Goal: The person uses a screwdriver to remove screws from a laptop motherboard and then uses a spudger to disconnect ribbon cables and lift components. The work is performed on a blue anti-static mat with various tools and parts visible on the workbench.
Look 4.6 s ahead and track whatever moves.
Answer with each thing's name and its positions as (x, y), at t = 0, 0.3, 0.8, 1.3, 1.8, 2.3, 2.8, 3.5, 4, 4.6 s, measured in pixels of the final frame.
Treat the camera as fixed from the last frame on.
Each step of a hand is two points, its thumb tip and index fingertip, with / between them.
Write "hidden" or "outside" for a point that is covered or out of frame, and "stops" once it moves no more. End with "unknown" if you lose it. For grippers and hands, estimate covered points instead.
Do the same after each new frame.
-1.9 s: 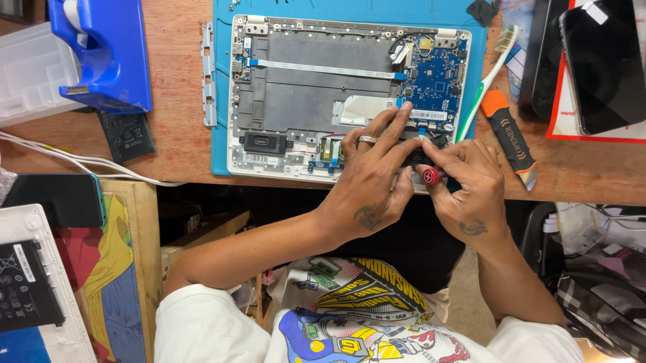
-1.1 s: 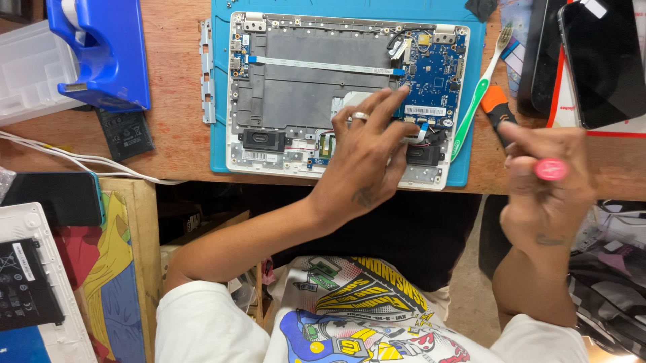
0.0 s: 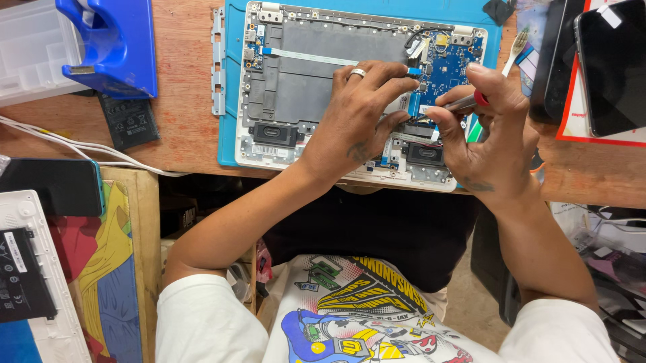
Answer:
silver screwdriver with red cap: (459, 104) (454, 104) (455, 104) (448, 109) (441, 111) (433, 105) (433, 111) (445, 103) (448, 111) (449, 108)
left hand: (406, 118)/(417, 85) (406, 118)/(415, 87) (405, 117)/(415, 86) (405, 119)/(413, 91) (407, 116)/(412, 90) (400, 114)/(412, 84) (402, 116)/(406, 111) (405, 116)/(406, 113) (409, 126)/(411, 121) (413, 127)/(409, 123)
right hand: (430, 111)/(477, 78) (425, 109)/(469, 72) (425, 111)/(471, 74) (415, 114)/(452, 88) (415, 117)/(452, 91) (419, 120)/(435, 80) (418, 128)/(436, 94) (434, 115)/(469, 76) (439, 115)/(470, 85) (440, 116)/(473, 80)

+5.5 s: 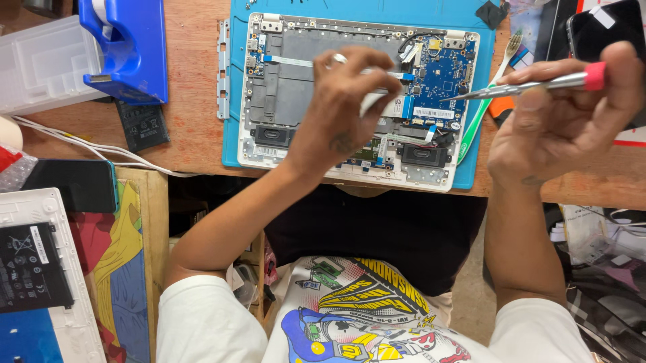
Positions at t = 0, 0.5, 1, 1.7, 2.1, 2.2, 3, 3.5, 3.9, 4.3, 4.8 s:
silver screwdriver with red cap: (530, 87) (538, 88) (514, 77) outside outside outside outside outside outside outside outside
right hand: (522, 96)/(609, 56) (532, 95)/(620, 62) (512, 79)/(592, 31) outside outside outside outside outside outside outside (441, 3)/outside

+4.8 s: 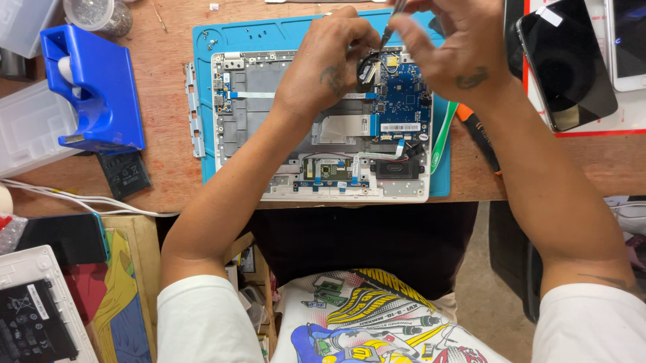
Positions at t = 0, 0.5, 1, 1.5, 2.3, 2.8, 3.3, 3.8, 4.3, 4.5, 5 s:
silver screwdriver with red cap: (396, 14) (395, 21) (418, 6) (424, 11) (432, 19) (427, 19) (438, 34) (436, 38) (434, 41) (434, 35) (433, 35)
left hand: (362, 52)/(370, 45) (372, 53)/(374, 44) (305, 11)/(299, 5) (318, 28)/(314, 18) (312, 23)/(315, 19) (308, 24)/(311, 22) stops
right hand: (382, 33)/(402, 12) (406, 14)/(407, 7) (462, 3)/(473, 2) (468, 10)/(482, 5) (439, 33)/(454, 13) (433, 37)/(448, 9) (431, 57)/(451, 22) (438, 52)/(441, 14) (432, 49)/(437, 13) (419, 51)/(430, 11) (416, 53)/(429, 14)

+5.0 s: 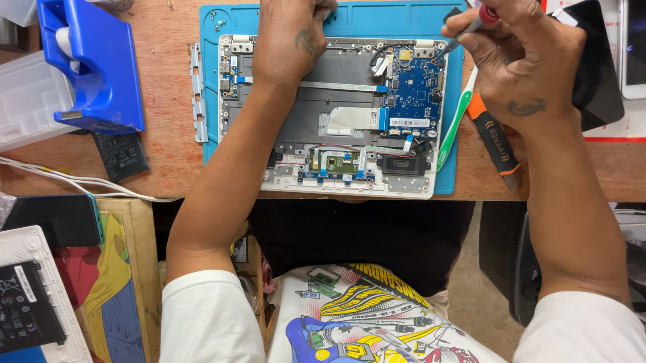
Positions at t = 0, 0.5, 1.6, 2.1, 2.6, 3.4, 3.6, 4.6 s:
silver screwdriver with red cap: (467, 31) (467, 30) (469, 30) (477, 20) (470, 18) (491, 10) (495, 9) (481, 24)
left hand: (326, 7)/(326, 5) (322, 7)/(324, 3) (325, 7)/(330, 6) (328, 5)/(330, 1) (384, 37)/(382, 28) (341, 10)/(350, 4) (336, 14)/(342, 7) (391, 52)/(391, 48)
right hand: (446, 49)/(468, 8) (453, 42)/(471, 2) (448, 44)/outside (470, 22)/outside (476, 18)/outside (491, 13)/outside (493, 14)/outside outside/(460, 23)

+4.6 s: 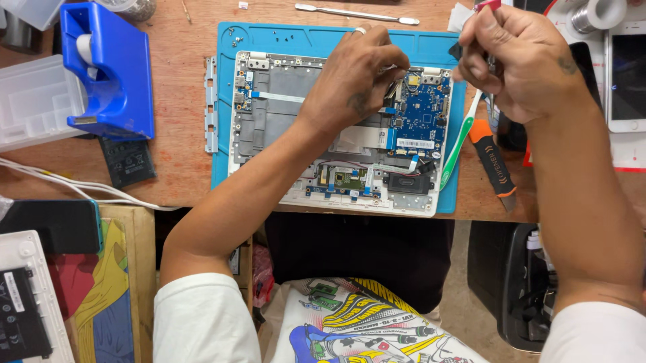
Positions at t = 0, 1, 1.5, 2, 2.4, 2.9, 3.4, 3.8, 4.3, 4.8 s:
silver screwdriver with red cap: (490, 52) (494, 62) (489, 62) (491, 63) (487, 64) (543, 59) (486, 36) (469, 41) (480, 36) (463, 43)
left hand: (401, 73)/(402, 70) (390, 67)/(400, 64) (408, 76)/(404, 74) (407, 77)/(403, 75) (407, 75)/(400, 75) (405, 72)/(400, 71) (405, 68)/(399, 66) (386, 22)/(384, 19) (294, 32)/(279, 42) (333, 100)/(338, 91)
right hand: (489, 13)/(469, 51) (507, 6)/(488, 41) (497, 12)/(481, 42) (504, 10)/(489, 37) (499, 13)/(481, 38) (549, 9)/(536, 27) (477, 41)/(485, 12) (462, 50)/(472, 27) (490, 27)/(499, 32) (464, 54)/(473, 21)

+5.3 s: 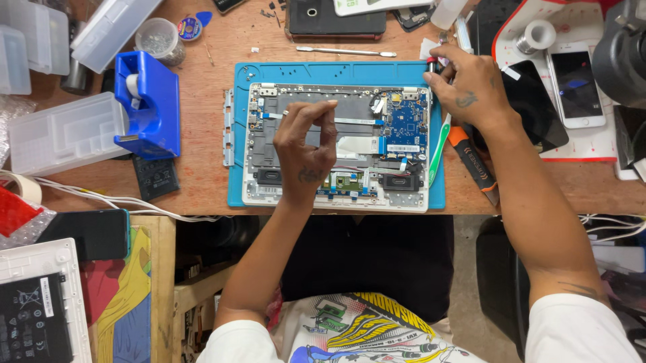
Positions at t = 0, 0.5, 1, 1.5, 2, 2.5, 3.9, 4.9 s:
metal tweezers: hidden hidden hidden hidden (470, 59) (488, 117) (438, 94) (439, 95)
left hand: (333, 113)/(335, 104) (335, 118)/(336, 110) (329, 116)/(329, 109) (331, 113)/(330, 103) (346, 114)/(348, 106) (381, 110)/(382, 104) (406, 88)/(404, 84) (407, 88)/(404, 85)
right hand: (428, 78)/(434, 53) (442, 81)/(446, 65) (444, 31)/(445, 25) (434, 17)/(438, 15) (499, 66)/(504, 67) (504, 127)/(496, 103) (443, 100)/(452, 99) (443, 100)/(446, 93)

